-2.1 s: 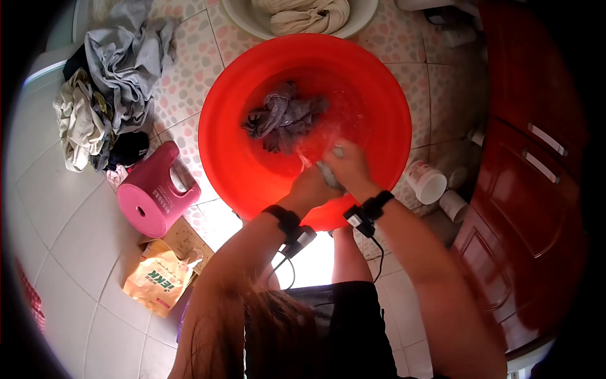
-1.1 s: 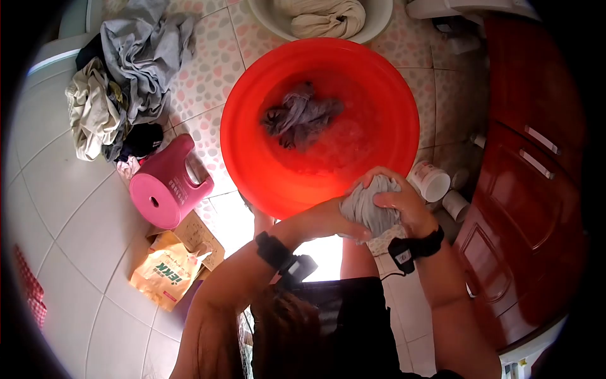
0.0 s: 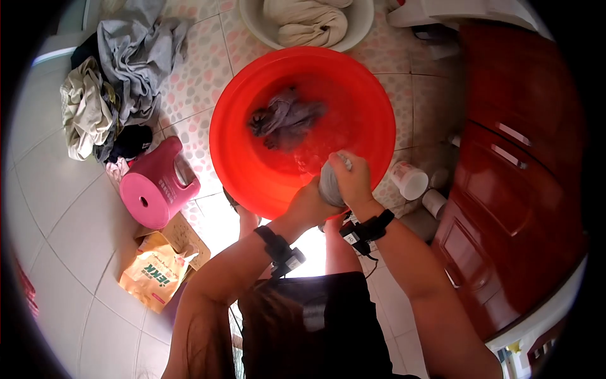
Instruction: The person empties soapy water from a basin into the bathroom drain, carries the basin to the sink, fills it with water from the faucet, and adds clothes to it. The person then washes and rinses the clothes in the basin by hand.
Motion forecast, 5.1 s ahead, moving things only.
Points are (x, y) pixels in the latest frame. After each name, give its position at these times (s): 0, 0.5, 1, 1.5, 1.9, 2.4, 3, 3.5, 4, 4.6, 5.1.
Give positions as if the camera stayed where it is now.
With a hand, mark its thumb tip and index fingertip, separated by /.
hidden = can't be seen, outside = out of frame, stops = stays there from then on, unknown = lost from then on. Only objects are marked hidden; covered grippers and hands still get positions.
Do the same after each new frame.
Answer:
light gray garment: (330, 182) (368, 254) outside hidden hidden (509, 349) stops
dark purple-gray garment: (285, 118) (285, 118) (285, 118) (285, 118) (285, 118) (285, 118) (285, 118) (278, 130) (307, 145) (318, 146) (346, 168)
left hand: (347, 205)/(332, 183) (369, 299)/(353, 232) outside/(424, 374) unknown
right hand: (332, 154)/(333, 160) (406, 241)/(420, 205) (397, 378)/(457, 336) unknown

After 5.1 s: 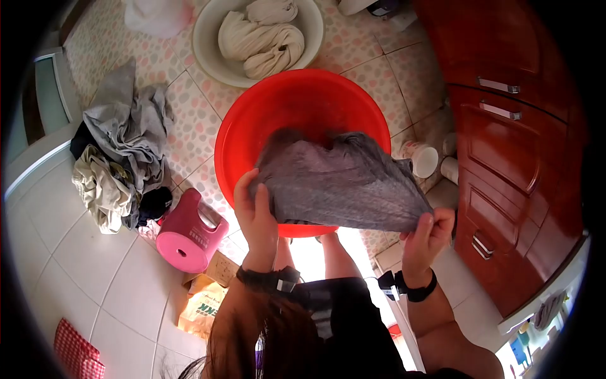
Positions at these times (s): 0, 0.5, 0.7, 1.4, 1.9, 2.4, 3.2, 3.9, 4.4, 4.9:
dark purple-gray garment: (336, 185) (297, 151) (295, 148) (293, 153) (311, 166) (334, 209) (296, 143) (295, 164) (287, 160) (279, 155)
left hand: (259, 184)/(254, 168) (260, 172)/(245, 163) (284, 178)/(280, 162) (280, 186)/(276, 182) (261, 174)/(265, 172) (275, 244)/(259, 227) (300, 192)/(291, 173) (281, 161)/(304, 168) (287, 184)/(291, 181) (292, 165)/(308, 168)
right hand: (420, 208)/(424, 215) (341, 171)/(346, 164) (335, 161)/(331, 151) (335, 175)/(339, 170) (386, 190)/(395, 187) (444, 230)/(449, 219) (300, 180)/(314, 165) (329, 216)/(320, 215) (330, 159)/(348, 143) (309, 178)/(312, 167)

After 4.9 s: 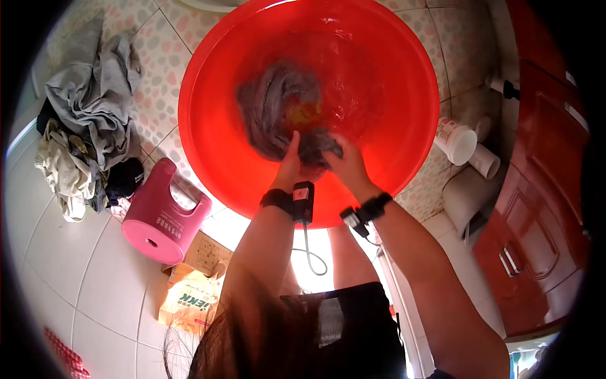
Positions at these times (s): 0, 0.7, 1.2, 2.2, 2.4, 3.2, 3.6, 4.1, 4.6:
dark purple-gray garment: (279, 114) (285, 120) (278, 121) (306, 118) (303, 125) (309, 143) (306, 102) (296, 102) (321, 114)
left hand: (297, 129)/(318, 135) (292, 140)/(312, 147) (266, 133)/(286, 132) (282, 127)/(289, 129) (271, 128)/(280, 135) (274, 129)/(296, 122) (239, 124)/(261, 125) (242, 146)/(260, 142) (261, 152)/(279, 151)
right hand: (320, 150)/(324, 134) (338, 130)/(353, 105) (322, 148)/(307, 126) (330, 134)/(315, 107) (321, 134)/(308, 108) (330, 98)/(338, 97) (317, 110)/(340, 93) (329, 138)/(337, 122) (346, 140)/(346, 120)

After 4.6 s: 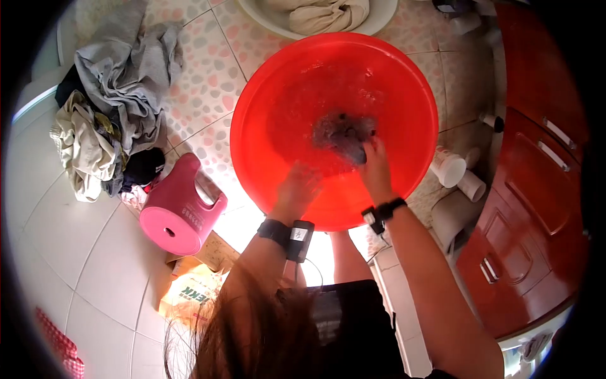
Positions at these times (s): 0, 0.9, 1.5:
dark purple-gray garment: (345, 135) (366, 195) (366, 181)
left hand: (293, 161)/(306, 161) (351, 181)/(359, 186) (364, 173)/(363, 171)
right hand: (362, 159)/(364, 143) (399, 204)/(400, 184) (376, 156)/(362, 143)

